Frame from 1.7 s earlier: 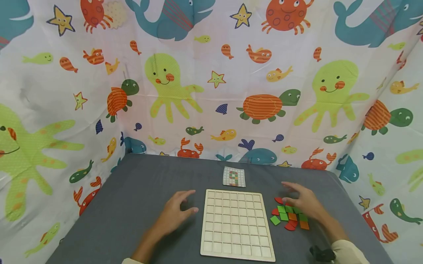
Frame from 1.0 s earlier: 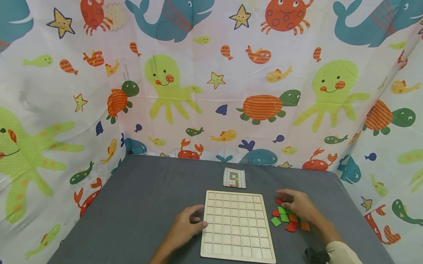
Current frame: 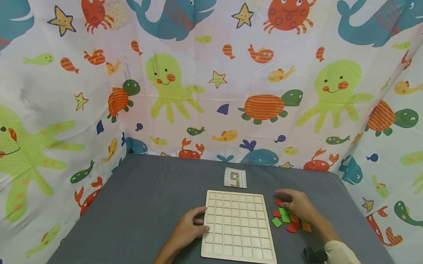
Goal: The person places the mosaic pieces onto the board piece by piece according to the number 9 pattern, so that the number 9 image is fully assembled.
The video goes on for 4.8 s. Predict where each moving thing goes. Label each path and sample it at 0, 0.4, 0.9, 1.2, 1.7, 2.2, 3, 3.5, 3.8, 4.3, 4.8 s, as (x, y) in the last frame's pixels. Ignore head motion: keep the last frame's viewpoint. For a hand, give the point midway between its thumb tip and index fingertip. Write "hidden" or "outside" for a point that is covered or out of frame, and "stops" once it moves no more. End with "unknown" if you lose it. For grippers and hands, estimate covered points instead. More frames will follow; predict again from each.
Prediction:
red quarter-circle tile: (278, 202) (278, 202) (275, 200) (270, 199) (260, 199) (247, 200) (234, 204) (230, 205) stops
right hand: (278, 198) (278, 198) (275, 195) (270, 195) (260, 196) (248, 197) (235, 199) (230, 199) stops

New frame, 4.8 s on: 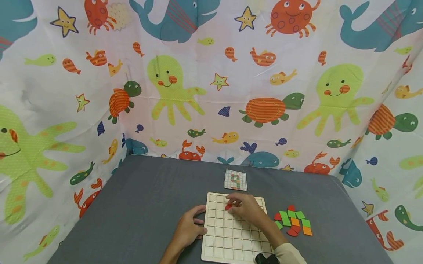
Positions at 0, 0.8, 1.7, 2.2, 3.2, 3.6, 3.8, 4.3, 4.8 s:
green square tile: (284, 214) (284, 214) (284, 214) (284, 214) (284, 214) (284, 214) (283, 215) (281, 212) (273, 208)
right hand: (228, 203) (242, 200) (263, 196) (273, 198) (283, 208) (284, 209) (283, 209) (282, 207) (274, 203)

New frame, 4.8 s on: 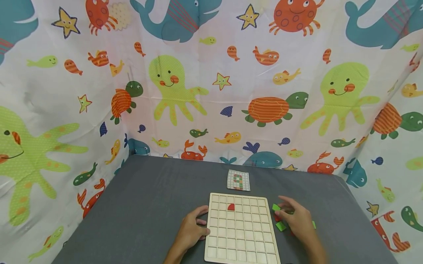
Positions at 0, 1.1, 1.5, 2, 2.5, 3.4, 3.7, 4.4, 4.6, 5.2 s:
green square tile: (276, 208) (257, 209) (251, 209) (244, 208) (241, 209) stops
right hand: (277, 203) (258, 204) (252, 203) (245, 203) (242, 203) (241, 202) (242, 202) (254, 200) (260, 199) (274, 205)

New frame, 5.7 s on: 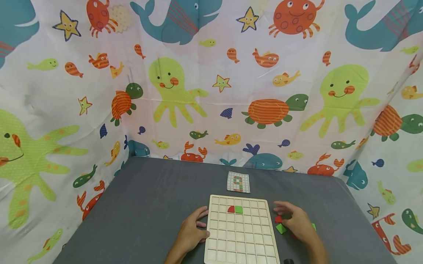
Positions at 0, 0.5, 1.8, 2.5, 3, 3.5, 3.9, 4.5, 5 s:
red quarter-circle tile: (278, 219) (279, 217) (262, 210) (251, 211) (249, 211) stops
right hand: (278, 212) (279, 210) (261, 205) (251, 206) (248, 207) (249, 207) (248, 206) (255, 204) (271, 203)

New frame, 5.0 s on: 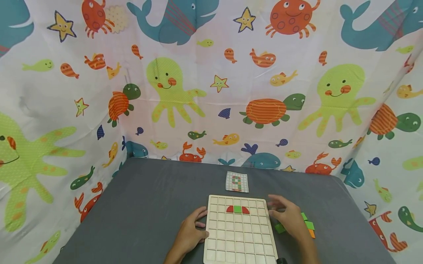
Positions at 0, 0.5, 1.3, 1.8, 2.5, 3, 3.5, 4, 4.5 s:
green square tile: (304, 216) (304, 216) (304, 216) (302, 216) (300, 215) (287, 210) (269, 209) (258, 209) (249, 211)
right hand: (269, 202) (285, 204) (302, 209) (301, 210) (301, 209) (288, 206) (270, 204) (259, 204) (249, 207)

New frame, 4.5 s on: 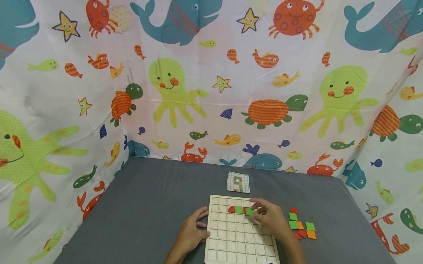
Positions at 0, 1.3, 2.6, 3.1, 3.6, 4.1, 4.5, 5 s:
green square tile: (250, 212) (234, 218) stops
right hand: (251, 207) (235, 213) (237, 210) (252, 206) (267, 209) (279, 217) (281, 222) (280, 221)

